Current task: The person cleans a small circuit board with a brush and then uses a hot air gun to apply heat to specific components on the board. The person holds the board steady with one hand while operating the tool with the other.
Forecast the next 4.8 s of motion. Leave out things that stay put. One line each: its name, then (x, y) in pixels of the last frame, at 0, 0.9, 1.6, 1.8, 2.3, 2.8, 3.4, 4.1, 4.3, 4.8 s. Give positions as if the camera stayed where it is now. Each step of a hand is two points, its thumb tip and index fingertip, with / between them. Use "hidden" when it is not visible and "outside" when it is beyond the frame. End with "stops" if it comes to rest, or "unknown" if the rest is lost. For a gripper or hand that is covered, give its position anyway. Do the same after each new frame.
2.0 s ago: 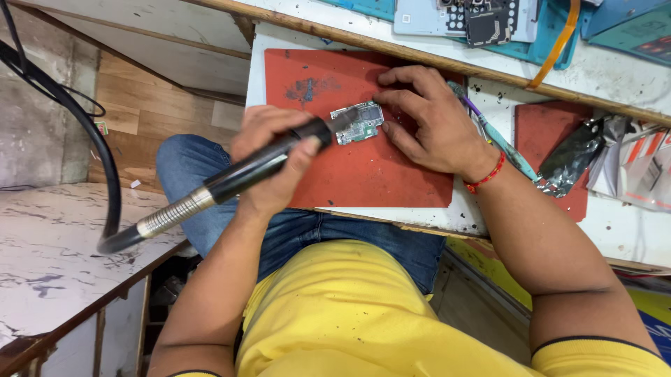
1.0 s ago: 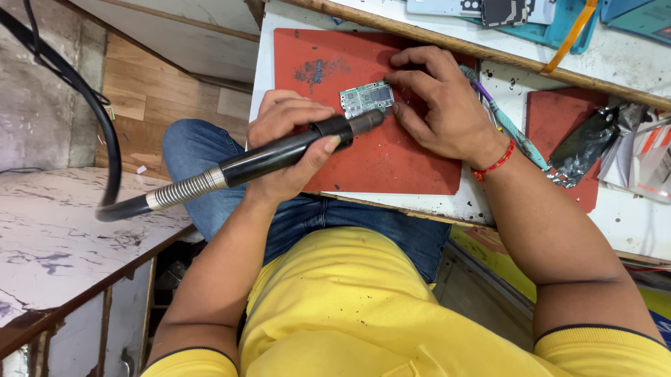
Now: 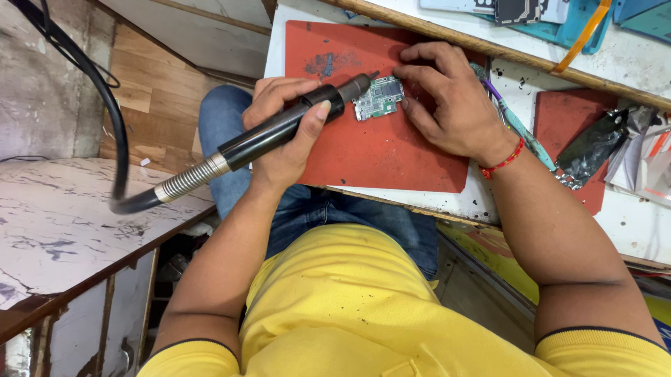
black hot air gun: (270, 133) (280, 143) (270, 153) (266, 147) (270, 140) (258, 130) (273, 144) (266, 134) (275, 135) (265, 135)
small green circuit board: (379, 98) (379, 94) (374, 100) (369, 96) (369, 99) (376, 85) (376, 95) (379, 95) (377, 96) (379, 104)
left hand: (333, 117)/(321, 96) (342, 132)/(332, 109) (332, 128)/(319, 105) (333, 128)/(321, 105) (333, 121)/(321, 100) (327, 106)/(315, 88) (332, 131)/(324, 110) (334, 116)/(324, 100) stops

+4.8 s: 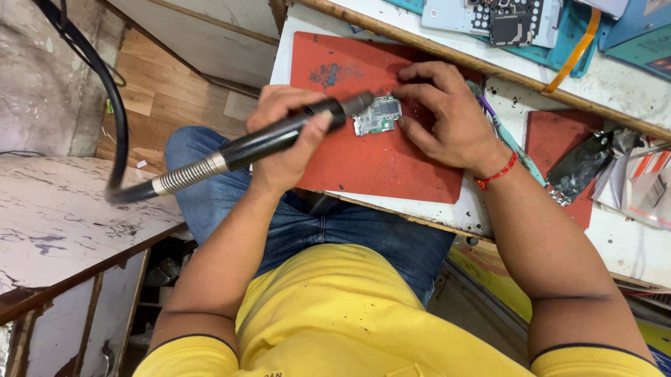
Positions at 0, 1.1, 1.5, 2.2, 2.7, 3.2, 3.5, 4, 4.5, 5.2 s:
small green circuit board: (377, 115) (381, 99) (384, 96) (375, 105) (370, 112) (375, 113) (372, 110) (372, 107) (376, 106) (379, 108)
right hand: (406, 122)/(397, 93) (401, 121)/(396, 81) (403, 117)/(396, 76) (404, 119)/(395, 86) (400, 119)/(392, 84) (403, 117)/(395, 86) (401, 118)/(395, 87) (402, 117)/(398, 86) stops

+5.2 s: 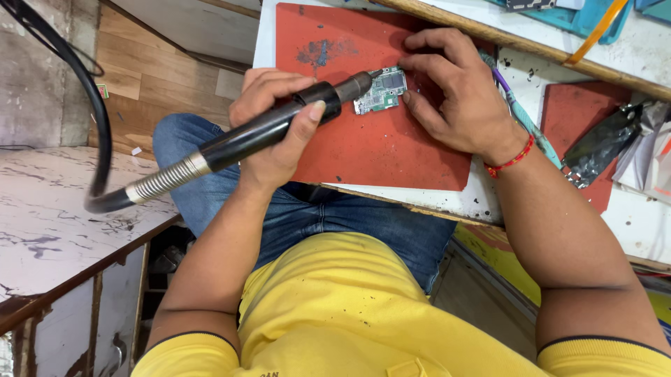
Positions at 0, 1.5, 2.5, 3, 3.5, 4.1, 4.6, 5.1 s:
black hot air gun: (252, 135) (264, 128) (264, 127) (256, 127) (273, 137) (265, 128) (265, 127) (279, 138)
small green circuit board: (381, 90) (389, 90) (398, 83) (392, 86) (393, 93) (388, 97) (388, 102) (381, 104)
left hand: (330, 118)/(317, 93) (333, 111)/(325, 92) (331, 115)/(321, 93) (324, 110)/(314, 86) (334, 112)/(326, 94) (330, 118)/(318, 95) (333, 109)/(322, 85) (343, 123)/(333, 99)
right hand: (407, 95)/(404, 60) (404, 109)/(401, 66) (415, 106)/(422, 58) (417, 97)/(422, 62) (421, 100)/(421, 64) (417, 108)/(416, 77) (414, 110)/(413, 79) (412, 118)/(408, 89)

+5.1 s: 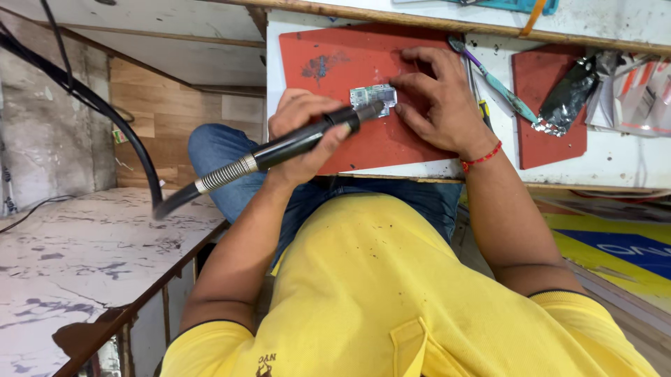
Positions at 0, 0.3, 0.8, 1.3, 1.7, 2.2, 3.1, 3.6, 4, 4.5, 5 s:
black hot air gun: (291, 145) (287, 144) (286, 138) (278, 138) (282, 139) (274, 141) (278, 139) (282, 144) (276, 143) (289, 143) (294, 144)
small green circuit board: (373, 99) (378, 91) (379, 92) (383, 89) (380, 90) (380, 91) (389, 87) (390, 81) (388, 87) (383, 97) (379, 98)
left hand: (343, 123)/(331, 104) (341, 123)/(328, 105) (345, 121)/(330, 102) (334, 111)/(320, 95) (340, 120)/(327, 100) (333, 113)/(319, 97) (335, 112)/(321, 96) (336, 116)/(322, 100) (333, 115)/(321, 99) (344, 124)/(334, 103) (350, 130)/(340, 107)
right hand: (402, 107)/(394, 83) (406, 99)/(401, 72) (403, 98)/(397, 70) (407, 94)/(403, 66) (403, 104)/(397, 69) (406, 92)/(403, 69) (408, 103)/(403, 68) (406, 102)/(405, 67) (407, 103)/(404, 71) (407, 114)/(397, 83) (409, 108)/(399, 82)

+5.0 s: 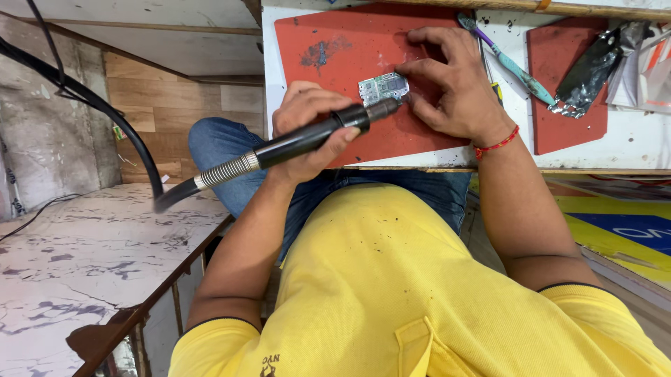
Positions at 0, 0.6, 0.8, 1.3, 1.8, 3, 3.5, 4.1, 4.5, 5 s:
right hand: (416, 98)/(404, 72) (414, 91)/(406, 65) (412, 91)/(405, 63) (413, 94)/(405, 67) (415, 96)/(405, 71) (416, 92)/(410, 66) (416, 90)/(410, 62) (413, 85)/(409, 60) (411, 87)/(407, 60) (409, 91)/(406, 60)

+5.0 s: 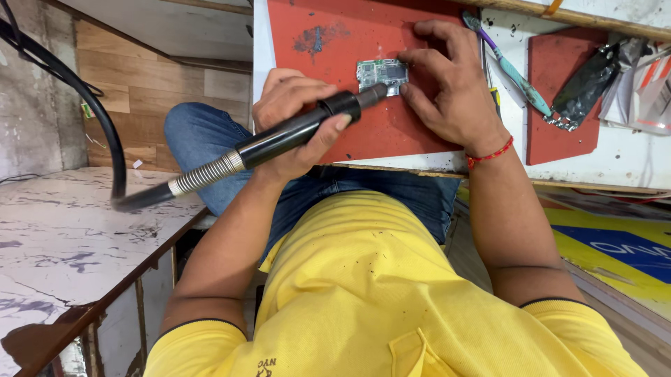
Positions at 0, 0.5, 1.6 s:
small green circuit board: (382, 78) (391, 69) (393, 68)
right hand: (407, 92)/(408, 60) (417, 80)/(418, 51) (412, 86)/(422, 48)

